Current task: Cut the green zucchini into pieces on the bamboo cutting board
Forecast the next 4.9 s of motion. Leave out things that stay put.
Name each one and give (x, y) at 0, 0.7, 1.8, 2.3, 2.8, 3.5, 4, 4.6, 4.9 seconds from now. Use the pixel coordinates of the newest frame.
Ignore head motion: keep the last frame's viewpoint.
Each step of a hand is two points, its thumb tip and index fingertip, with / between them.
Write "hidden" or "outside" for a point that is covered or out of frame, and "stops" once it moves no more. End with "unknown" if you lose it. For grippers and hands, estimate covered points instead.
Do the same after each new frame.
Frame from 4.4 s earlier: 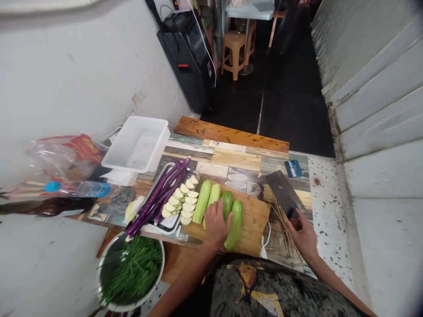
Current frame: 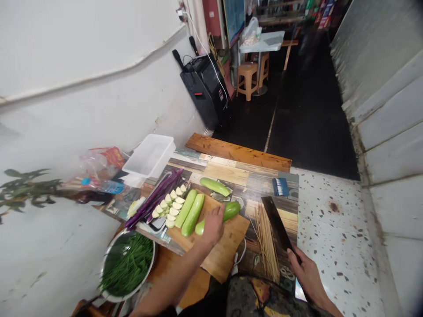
dark cleaver: (278, 226) (308, 245) (294, 239) (296, 241) (265, 227) (242, 220) (228, 216) (221, 225) (221, 225)
whole green zucchini: (215, 187) (215, 187) (244, 185) (250, 185) stops
whole darker green zucchini: (219, 217) (263, 186) stops
pale green zucchini: (193, 214) (193, 214) (193, 214) (193, 214) (190, 212) (209, 231) (203, 228) (204, 235) (202, 236)
left hand: (220, 220)/(225, 204) (260, 190)/(264, 194) (248, 184)/(246, 172) (239, 190)/(232, 178) (199, 215)/(193, 206) (220, 238)/(226, 226) (219, 221)/(204, 216) (215, 230)/(204, 223) (215, 230)/(204, 222)
right hand: (288, 249)/(285, 247) (316, 272)/(309, 269) (302, 267)/(296, 265) (303, 267)/(299, 269) (275, 253)/(275, 251) (255, 241)/(255, 238) (245, 230)/(246, 233) (240, 237)/(241, 239) (238, 239)/(239, 241)

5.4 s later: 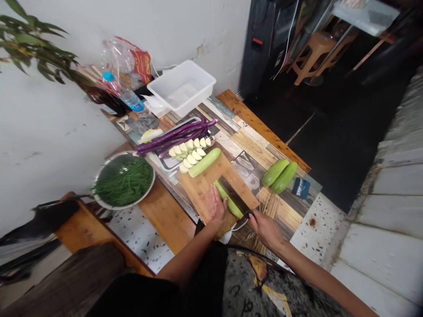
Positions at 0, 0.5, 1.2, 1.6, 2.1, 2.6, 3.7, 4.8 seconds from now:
dark cleaver: (235, 196) (236, 195) (235, 193) (234, 194) (233, 194) (233, 195) (273, 206) (250, 216)
pale green zucchini: (229, 200) (228, 199) (226, 197) (226, 195) (225, 193) (232, 196) (255, 200) (244, 193)
lengthwise-cut zucchini section: (205, 163) (205, 163) (205, 163) (205, 163) (205, 163) (205, 163) (205, 163) (211, 187)
left hand: (224, 196)/(218, 184) (226, 194)/(216, 183) (227, 196)/(220, 184) (227, 195)/(220, 184) (227, 197)/(216, 185) (228, 194)/(218, 182) (242, 185)/(227, 179) (216, 199)/(223, 190)

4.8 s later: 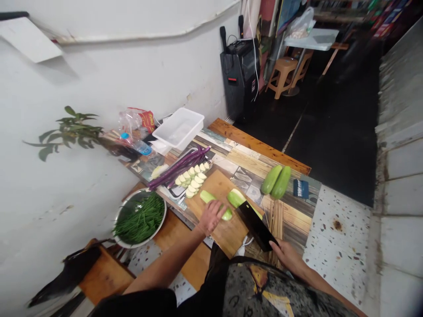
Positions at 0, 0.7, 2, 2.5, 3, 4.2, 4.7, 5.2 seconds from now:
dark cleaver: (256, 225) (236, 212) (236, 208) (236, 207) (236, 206) (232, 208) (236, 205) (272, 212)
lengthwise-cut zucchini section: (216, 205) (225, 215) (229, 212) (230, 211) (230, 211) (227, 211) (222, 208) (217, 205)
left hand: (222, 215)/(227, 205) (224, 213)/(215, 205) (225, 204)/(216, 201) (225, 204)/(215, 200) (225, 204)/(215, 200) (223, 207)/(214, 202) unknown
right hand: (270, 240)/(271, 250) (249, 226)/(251, 233) (248, 223)/(250, 228) (248, 223)/(251, 228) (248, 221)/(252, 225) (242, 225)/(245, 227) (249, 222)/(251, 227) (281, 233)/(279, 239)

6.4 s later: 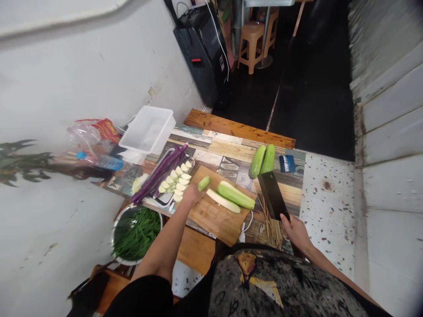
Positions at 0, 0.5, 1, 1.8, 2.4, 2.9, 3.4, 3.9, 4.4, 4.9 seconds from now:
dark cleaver: (274, 196) (280, 199) (280, 201) (274, 201) (253, 202) (239, 204) (238, 201) stops
pale green zucchini: (236, 195) (236, 195) (235, 197) (205, 184) stops
quartered zucchini strip: (223, 201) (223, 201) (223, 201) (210, 198) (223, 205) (222, 208) stops
left hand: (204, 192)/(198, 190) (212, 196)/(220, 183) (230, 209)/(237, 192) (215, 197)/(216, 187) (224, 210)/(224, 199) unknown
right hand: (282, 214)/(284, 223) (288, 217)/(288, 227) (289, 220)/(289, 227) (283, 220)/(283, 227) (268, 220)/(267, 221) (266, 225)/(257, 217) (264, 224)/(259, 221) (263, 223)/(257, 222) (262, 225)/(257, 224) (259, 224)/(255, 222)

